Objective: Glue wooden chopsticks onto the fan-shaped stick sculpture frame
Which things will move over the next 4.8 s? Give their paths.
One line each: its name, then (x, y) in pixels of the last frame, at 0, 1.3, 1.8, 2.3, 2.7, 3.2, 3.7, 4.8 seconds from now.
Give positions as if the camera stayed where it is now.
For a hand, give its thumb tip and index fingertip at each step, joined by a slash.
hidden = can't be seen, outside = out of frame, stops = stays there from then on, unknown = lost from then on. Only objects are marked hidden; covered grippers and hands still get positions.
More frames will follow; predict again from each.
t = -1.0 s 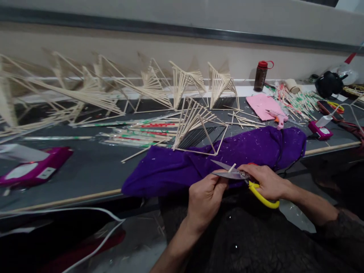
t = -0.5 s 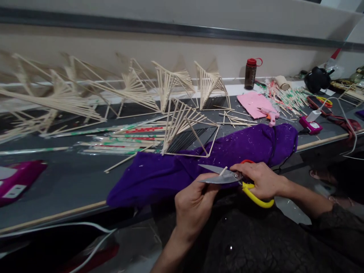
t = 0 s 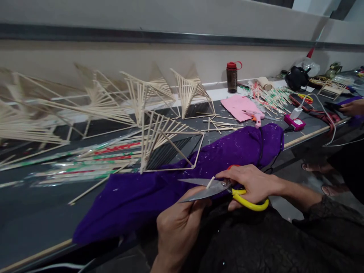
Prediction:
scissors with red and yellow handles: (225, 185) (225, 187) (221, 186) (219, 185) (224, 174) (224, 175) (223, 178) (227, 180)
bare wooden chopstick: (209, 184) (213, 187) (211, 182) (210, 177) (209, 173) (210, 176) (210, 178) (213, 181)
left hand: (204, 193)/(210, 201) (211, 195)/(214, 192) unknown
right hand: (226, 213)/(214, 178) (228, 215)/(214, 177) (229, 198)/(214, 180) (224, 202)/(209, 172) (224, 195)/(225, 168) (224, 201)/(222, 176) (227, 193)/(224, 179) (225, 211)/(224, 180)

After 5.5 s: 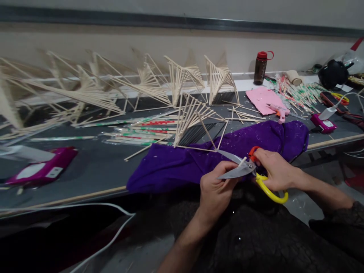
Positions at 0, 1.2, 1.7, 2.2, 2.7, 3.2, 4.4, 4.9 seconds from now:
scissors with red and yellow handles: (250, 166) (254, 169) (272, 141) (257, 141) (254, 143) stops
bare wooden chopstick: (241, 163) (245, 167) (219, 165) (189, 169) (218, 175) (230, 85) (187, 127) (188, 128)
left hand: (242, 170)/(241, 172) (246, 174)/(244, 179) (223, 165)/(229, 160) (174, 142)/(172, 141) (199, 142)/(196, 136) (178, 149)/(181, 147) (181, 138)/(181, 135) (181, 139)/(183, 134)
right hand: (256, 179)/(255, 167) (260, 180)/(258, 170) (266, 152)/(273, 147) (270, 134)/(265, 130) (223, 183)/(216, 187) (235, 108)/(211, 99) (198, 115)/(193, 120) (197, 116)/(193, 120)

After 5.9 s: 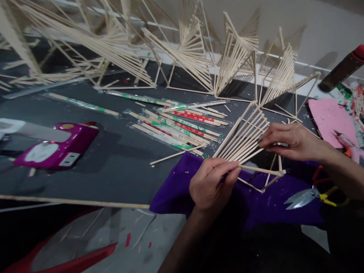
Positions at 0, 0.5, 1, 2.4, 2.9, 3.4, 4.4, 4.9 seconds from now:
bare wooden chopstick: (251, 156) (257, 151) (254, 150) (254, 150) (255, 151) (254, 149) (254, 156) (251, 151)
right hand: (269, 149)/(262, 153) (281, 137)/(276, 138) (275, 136)/(273, 131) (272, 134)/(272, 134) (271, 134)/(272, 135) (272, 133)/(272, 136) (301, 139)/(293, 140) (294, 156)/(289, 156)

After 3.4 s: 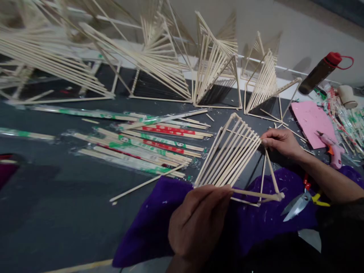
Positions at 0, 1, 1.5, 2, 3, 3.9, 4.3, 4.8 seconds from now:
bare wooden chopstick: (245, 163) (245, 171) (241, 165) (243, 165) (245, 167) stops
pink hot glue gun: (332, 146) (332, 146) (332, 146) (331, 147) (356, 133) (298, 142) stops
left hand: (225, 190)/(229, 190) (222, 183)/(222, 180) (219, 181)/(221, 177) (223, 181)/(224, 177) (224, 182)/(226, 180) (217, 186)/(218, 182) (218, 187)/(221, 184) (223, 185)/(223, 183)
right hand: (261, 142)/(261, 144) (290, 145)/(282, 146) (285, 162)/(280, 162) (325, 154)/(332, 160) (350, 149)/(342, 140) (297, 155)/(292, 155) (296, 155)/(296, 159) (295, 155)/(297, 161)

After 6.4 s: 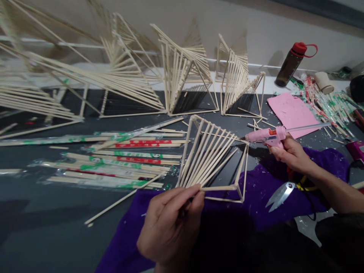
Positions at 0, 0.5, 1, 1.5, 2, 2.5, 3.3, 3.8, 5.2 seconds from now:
bare wooden chopstick: (220, 168) (218, 167) (218, 168) (220, 168) (218, 170) (218, 173) (220, 172) (221, 167) (227, 163)
pink hot glue gun: (271, 135) (282, 131) (319, 126) (310, 131) stops
right hand: (270, 148)/(276, 153) (282, 144)/(282, 145) (316, 126)/(317, 128) (287, 140)/(284, 141) (235, 152)/(233, 158) (238, 148)/(230, 162) (254, 166)/(239, 170) (252, 161)/(238, 159) (251, 143)/(249, 145)

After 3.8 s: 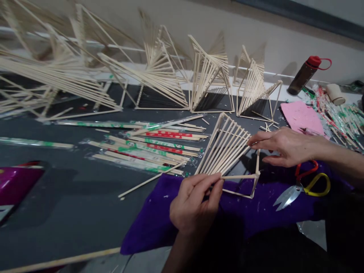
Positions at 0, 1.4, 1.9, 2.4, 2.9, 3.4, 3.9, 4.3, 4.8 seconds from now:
right hand: (265, 159)/(251, 156) (263, 143)/(261, 145) (257, 140)/(255, 138) (254, 139)/(254, 136) (255, 137)/(250, 138) (253, 137)/(248, 138) (252, 137)/(249, 136) (253, 138)/(248, 138) (253, 133)/(245, 133)

